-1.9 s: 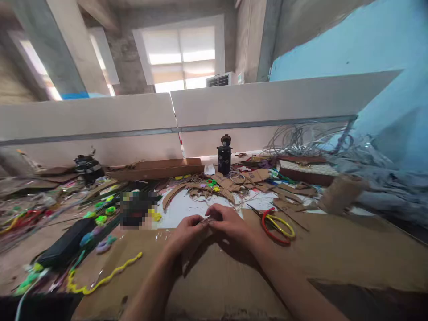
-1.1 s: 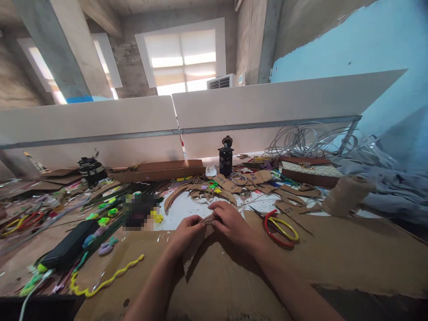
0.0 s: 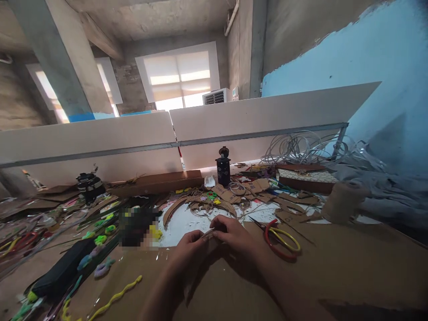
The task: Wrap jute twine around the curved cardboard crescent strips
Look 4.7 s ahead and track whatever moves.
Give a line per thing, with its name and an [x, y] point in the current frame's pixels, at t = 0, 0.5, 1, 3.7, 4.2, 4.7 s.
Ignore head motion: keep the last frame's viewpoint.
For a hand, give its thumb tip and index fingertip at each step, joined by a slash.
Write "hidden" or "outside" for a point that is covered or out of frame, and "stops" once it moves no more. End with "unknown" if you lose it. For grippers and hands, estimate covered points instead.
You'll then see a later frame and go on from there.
curved cardboard crescent with jute twine: [197, 259] [195, 263] [194, 266] hidden hidden [206, 244]

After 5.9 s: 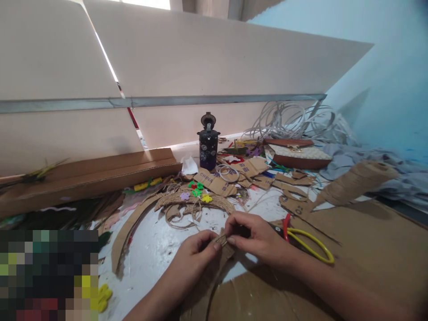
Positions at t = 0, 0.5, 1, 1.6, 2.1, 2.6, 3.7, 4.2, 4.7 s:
curved cardboard crescent with jute twine: [211, 272] [210, 270] [210, 267] [212, 268] [211, 268] [210, 267] [208, 264] [207, 259] [213, 262]
left hand: [222, 243]/[224, 250] [221, 244]/[216, 253] [219, 240]/[213, 249] [223, 243]/[222, 249] [221, 242]/[214, 252] [222, 241]/[220, 248] [218, 237]/[214, 246] [218, 233]/[213, 243] [221, 237]/[216, 248]
right hand: [232, 240]/[228, 238] [234, 232]/[231, 233] [234, 233]/[233, 237] [230, 237]/[229, 235] [231, 233]/[230, 235] [232, 236]/[233, 237] [232, 224]/[229, 227] [230, 227]/[232, 226] [225, 233]/[227, 229]

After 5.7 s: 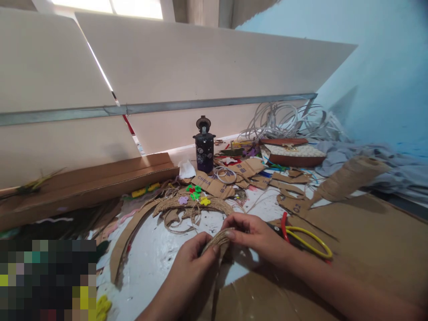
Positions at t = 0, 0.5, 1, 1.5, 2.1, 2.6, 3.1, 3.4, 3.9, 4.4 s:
curved cardboard crescent with jute twine: [212, 274] [212, 271] [212, 270] [214, 274] [213, 271] [213, 272] [213, 272] [211, 267] [212, 261] [214, 260]
right hand: [224, 236]/[224, 235] [229, 238]/[223, 224] [225, 243]/[222, 231] [224, 245]/[227, 245] [224, 239]/[223, 238] [224, 248]/[225, 247] [224, 246]/[228, 246] [226, 237]/[228, 237] [228, 234]/[231, 236] [228, 233]/[231, 235]

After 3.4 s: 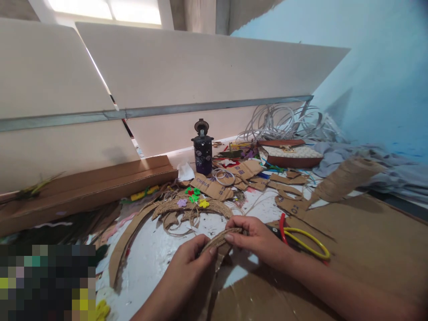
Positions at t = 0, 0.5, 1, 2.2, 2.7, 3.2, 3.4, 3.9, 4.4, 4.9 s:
curved cardboard crescent with jute twine: [209, 269] [210, 263] [213, 262] [212, 261] [211, 261] [208, 262] [208, 265] [211, 270] [212, 276] [215, 274]
left hand: [220, 245]/[218, 257] [218, 242]/[218, 254] [220, 244]/[218, 257] [215, 248]/[209, 263] [215, 250]/[209, 264] [215, 252]/[210, 263] [217, 253]/[212, 262] [218, 251]/[214, 255] [224, 251]/[218, 259] [225, 249]/[219, 258]
right hand: [224, 239]/[227, 239] [226, 236]/[230, 238] [226, 235]/[230, 237] [226, 242]/[227, 243] [226, 246]/[228, 246] [226, 245]/[231, 249] [226, 245]/[228, 248] [225, 240]/[223, 239] [223, 246]/[226, 245] [222, 242]/[225, 243]

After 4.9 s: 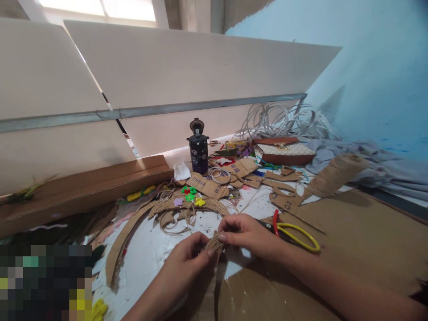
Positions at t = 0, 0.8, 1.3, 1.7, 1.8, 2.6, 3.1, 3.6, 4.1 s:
curved cardboard crescent with jute twine: [210, 270] [209, 266] [213, 271] [199, 289] [199, 291] [210, 290] [220, 284] [210, 283] [214, 290]
scissors with red and yellow handles: [286, 231] [286, 231] [286, 231] [286, 231] [286, 231] [286, 231] [286, 231] [290, 234] [293, 237]
left hand: [219, 246]/[214, 255] [219, 237]/[210, 251] [226, 234]/[216, 245] [214, 232]/[203, 242] [212, 234]/[202, 242] [223, 243]/[213, 249] [228, 238]/[219, 250] [209, 230]/[202, 238] [213, 232]/[205, 242]
right hand: [217, 240]/[220, 240] [218, 238]/[214, 229] [221, 231]/[221, 231] [266, 224]/[255, 221] [276, 233]/[263, 228] [217, 239]/[213, 236] [224, 238]/[221, 235] unknown

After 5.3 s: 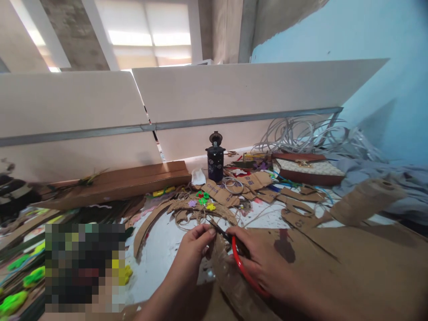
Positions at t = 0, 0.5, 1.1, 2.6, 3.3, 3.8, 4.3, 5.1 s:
curved cardboard crescent with jute twine: [226, 278] [227, 278] [227, 278] [228, 280] [229, 281] [229, 280] [227, 281] [215, 285]
scissors with red and yellow handles: [240, 252] [241, 253] [240, 253] [240, 255] [240, 257] [241, 258] [249, 244] [287, 231]
left hand: [221, 233]/[215, 236] [222, 233]/[218, 234] [222, 234]/[220, 230] [222, 236]/[219, 234] [220, 237]/[218, 233] [223, 237]/[218, 235] [224, 236]/[220, 241] [224, 235]/[217, 212]
right hand: [228, 252]/[224, 241] [227, 253]/[224, 243] [228, 251]/[225, 248] [230, 250]/[224, 248] [227, 252]/[226, 255] [226, 253]/[224, 251] [235, 234]/[230, 231] [216, 229]/[222, 235]

